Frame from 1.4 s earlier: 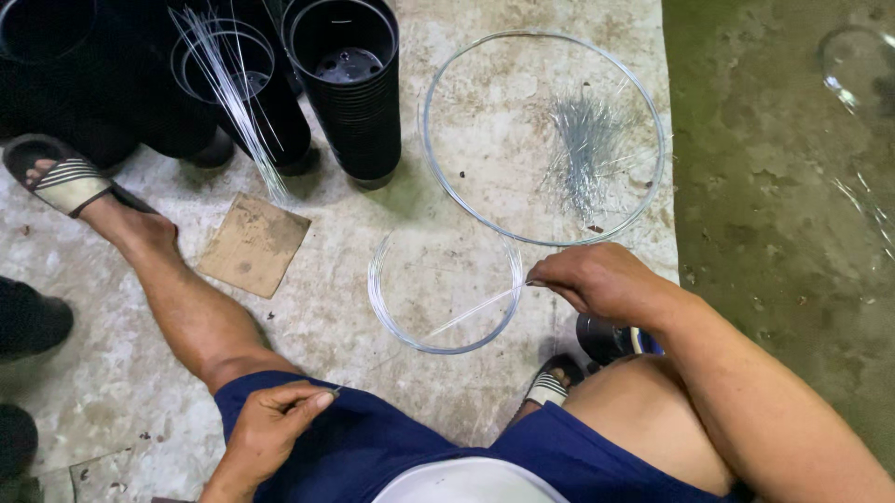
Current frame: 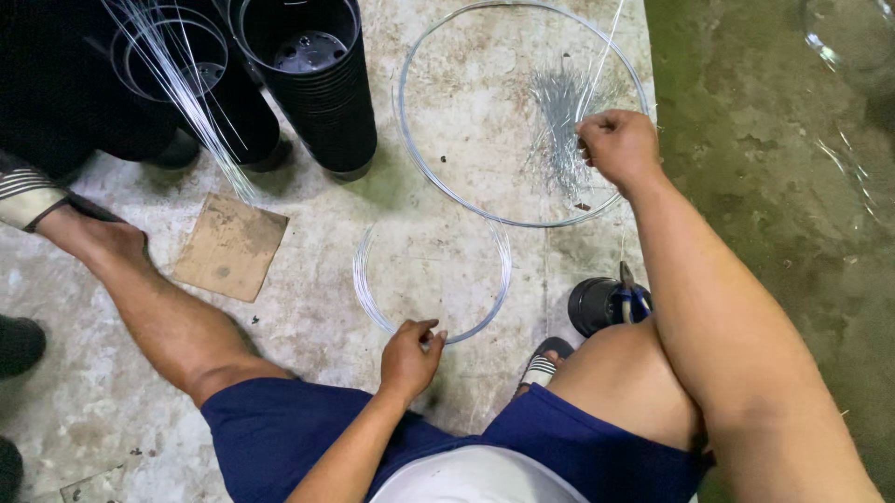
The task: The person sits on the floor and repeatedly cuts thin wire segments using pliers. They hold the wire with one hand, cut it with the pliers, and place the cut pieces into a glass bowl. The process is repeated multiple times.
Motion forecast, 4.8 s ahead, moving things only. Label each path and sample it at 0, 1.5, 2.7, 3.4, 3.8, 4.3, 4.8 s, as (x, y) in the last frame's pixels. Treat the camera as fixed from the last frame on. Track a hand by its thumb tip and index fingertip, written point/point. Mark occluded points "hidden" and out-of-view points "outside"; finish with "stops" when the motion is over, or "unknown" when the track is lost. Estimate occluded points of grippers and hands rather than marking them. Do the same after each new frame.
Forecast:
long curved thin wire: (593, 91) hidden (512, 158) (467, 386) (454, 325) (417, 213) (416, 257)
left hand: (442, 334)/(436, 322) (425, 351)/(427, 352) (442, 316)/(447, 295) (253, 293)/(268, 265) (263, 303)/(280, 285) (331, 279)/(345, 263) (341, 263)/(355, 248)
right hand: (579, 126)/(579, 132) (555, 197)/(555, 176) (514, 178)/(507, 163) (552, 170)/(539, 144) (583, 148)/(577, 134) (483, 230)/(464, 209) (453, 271)/(432, 258)

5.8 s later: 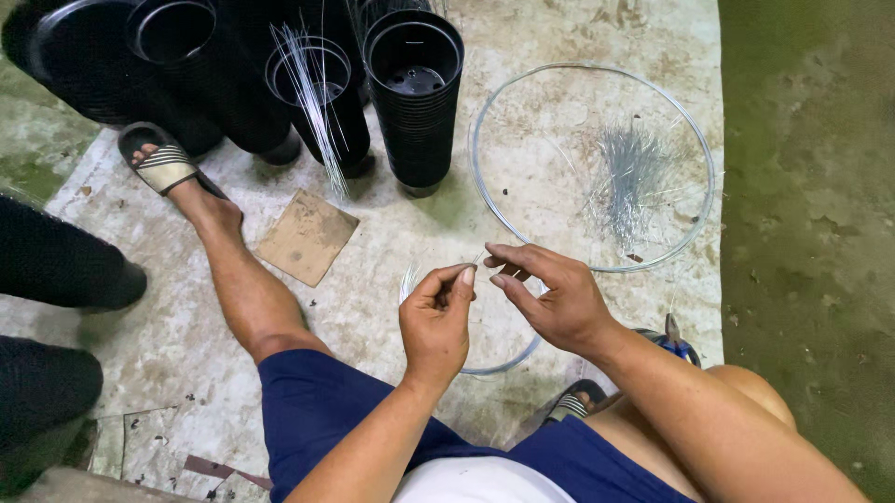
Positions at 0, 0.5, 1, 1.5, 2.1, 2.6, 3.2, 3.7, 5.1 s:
long curved thin wire: (485, 265) (485, 282) (445, 321) (447, 319) (448, 306) (453, 313) (449, 288) (456, 265) (426, 283)
left hand: (470, 278)/(474, 272) (472, 288)/(476, 282) (407, 258)/(415, 253) (406, 261)/(417, 256) (296, 279)/(295, 270) (261, 300)/(278, 301) (270, 285)/(281, 280) (481, 315)/(474, 294) (495, 295)/(497, 293)
right hand: (496, 283)/(487, 245) (493, 292)/(484, 263) (456, 343)/(451, 315) (462, 329)/(461, 322) (541, 305)/(544, 298) (555, 312)/(566, 304) (545, 290)/(546, 287) (523, 275)/(527, 274) (511, 300)/(510, 301)

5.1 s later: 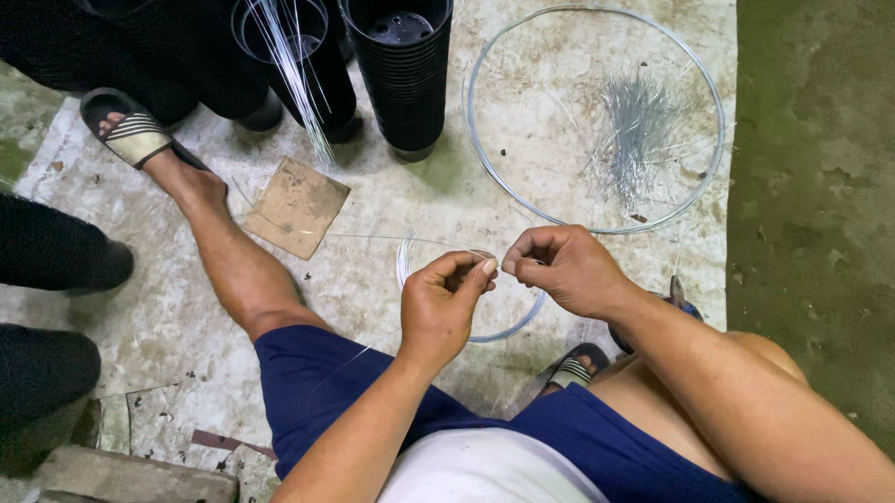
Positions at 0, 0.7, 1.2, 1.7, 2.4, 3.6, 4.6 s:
long curved thin wire: (420, 254) (462, 251) (419, 254) (453, 264) (464, 244) (485, 277) (476, 288)
left hand: (492, 265)/(495, 262) (495, 289)/(493, 307) (481, 295)/(479, 296) (484, 299)/(481, 303) (488, 287)/(488, 298) (491, 308)/(490, 325) (504, 274)/(502, 280)
right hand: (510, 269)/(509, 270) (515, 310)/(510, 298) (502, 289)/(499, 296) (502, 298)/(496, 298) (512, 308)/(508, 276) (510, 322)/(506, 311) (516, 247)/(530, 262)

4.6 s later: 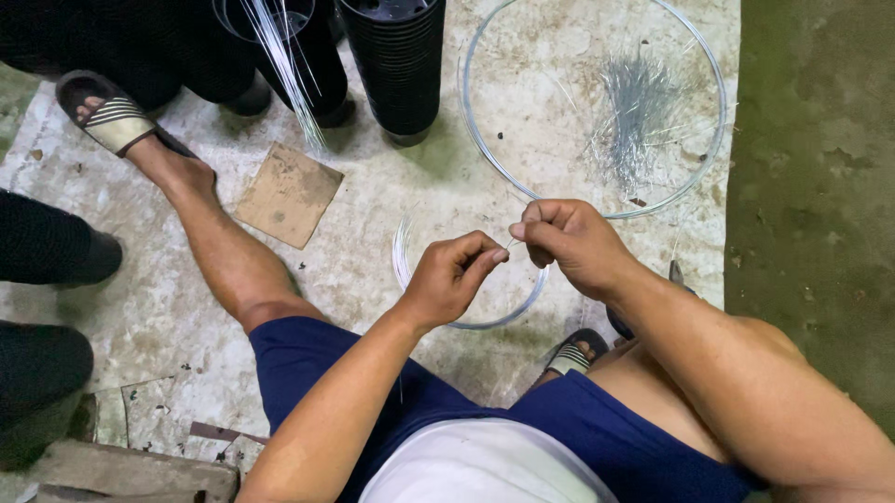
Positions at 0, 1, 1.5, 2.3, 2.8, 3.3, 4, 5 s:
long curved thin wire: (475, 270) (514, 205) (490, 256) (499, 240) (501, 240) (485, 250) (487, 251) (474, 239)
straight thin wire: hidden hidden hidden (309, 46) (316, 33) (421, 245) (462, 260) (465, 243)
left hand: (505, 255)/(502, 262) (472, 246)/(467, 223) (494, 226)/(495, 217) (365, 107)/(341, 86) (368, 100)/(352, 85) (430, 248)/(426, 243) (483, 248)/(488, 234) (479, 226)/(490, 224)
right hand: (517, 228)/(531, 244) (590, 171)/(584, 179) (501, 226)/(502, 237) (517, 206)/(521, 212) (515, 208)/(522, 213) (493, 245)/(495, 238) (501, 220)/(495, 215) (508, 217)/(499, 213)

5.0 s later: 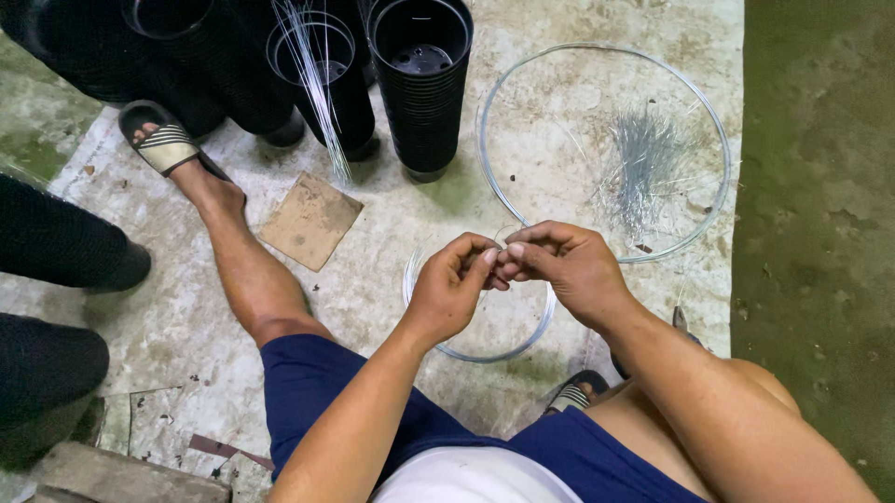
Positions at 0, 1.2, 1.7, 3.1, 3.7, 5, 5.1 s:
long curved thin wire: (487, 265) (452, 290) stops
straight thin wire: (478, 268) (437, 304) (441, 306) (433, 307) (435, 321) (432, 297) (433, 296)
left hand: (492, 254)/(502, 252) (489, 272)/(490, 258) (487, 280)/(488, 267) (485, 280)/(486, 270) (486, 285)/(489, 281) (494, 295)/(495, 285) (493, 298)/(496, 286)
right hand: (519, 247)/(510, 243) (532, 235)/(521, 243) (517, 256)/(509, 259) (514, 263)/(507, 263) (513, 271)/(508, 268) (511, 288)/(504, 276) (510, 281)/(508, 272)

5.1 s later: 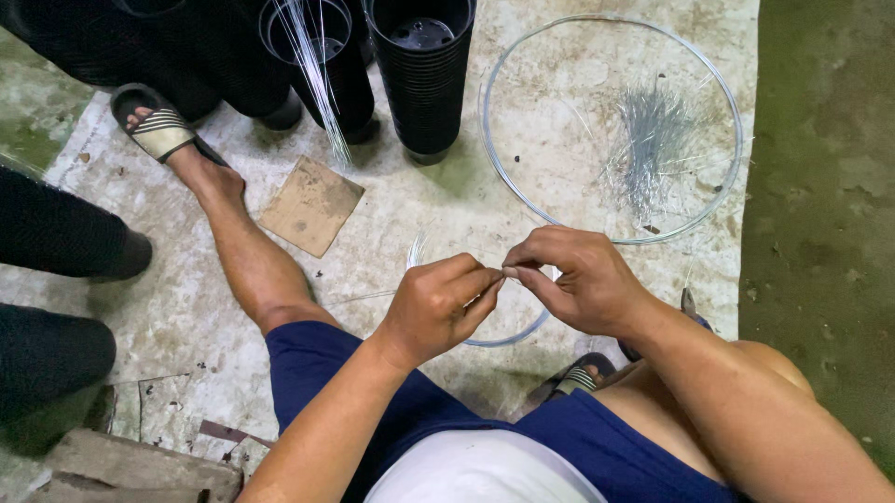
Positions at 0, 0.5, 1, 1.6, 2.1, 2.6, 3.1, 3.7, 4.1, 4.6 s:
long curved thin wire: (447, 284) (460, 298) (451, 281) (448, 273) (447, 281) (455, 297) (448, 285) (440, 277) (446, 296) (455, 300)
straight thin wire: (434, 289) (446, 308) (442, 306) (439, 303) (434, 292) (441, 301) (434, 296) (427, 286) (433, 303) (441, 303)
left hand: (496, 290)/(499, 277) (505, 301)/(508, 296) (493, 267)/(494, 269) (494, 259)/(495, 261) (493, 266)/(495, 255) (501, 300)/(507, 291) (493, 276)/(496, 266) (479, 260)/(482, 251) (496, 284)/(497, 277) (507, 304)/(507, 296)
right hand: (513, 273)/(511, 264) (522, 279)/(519, 283) (512, 273)/(507, 273) (521, 265)/(521, 257) (516, 269)/(511, 262) (521, 279)/(521, 281) (512, 278)/(510, 280) (511, 280)/(514, 268) (516, 288)/(510, 265) (517, 288)/(523, 295)

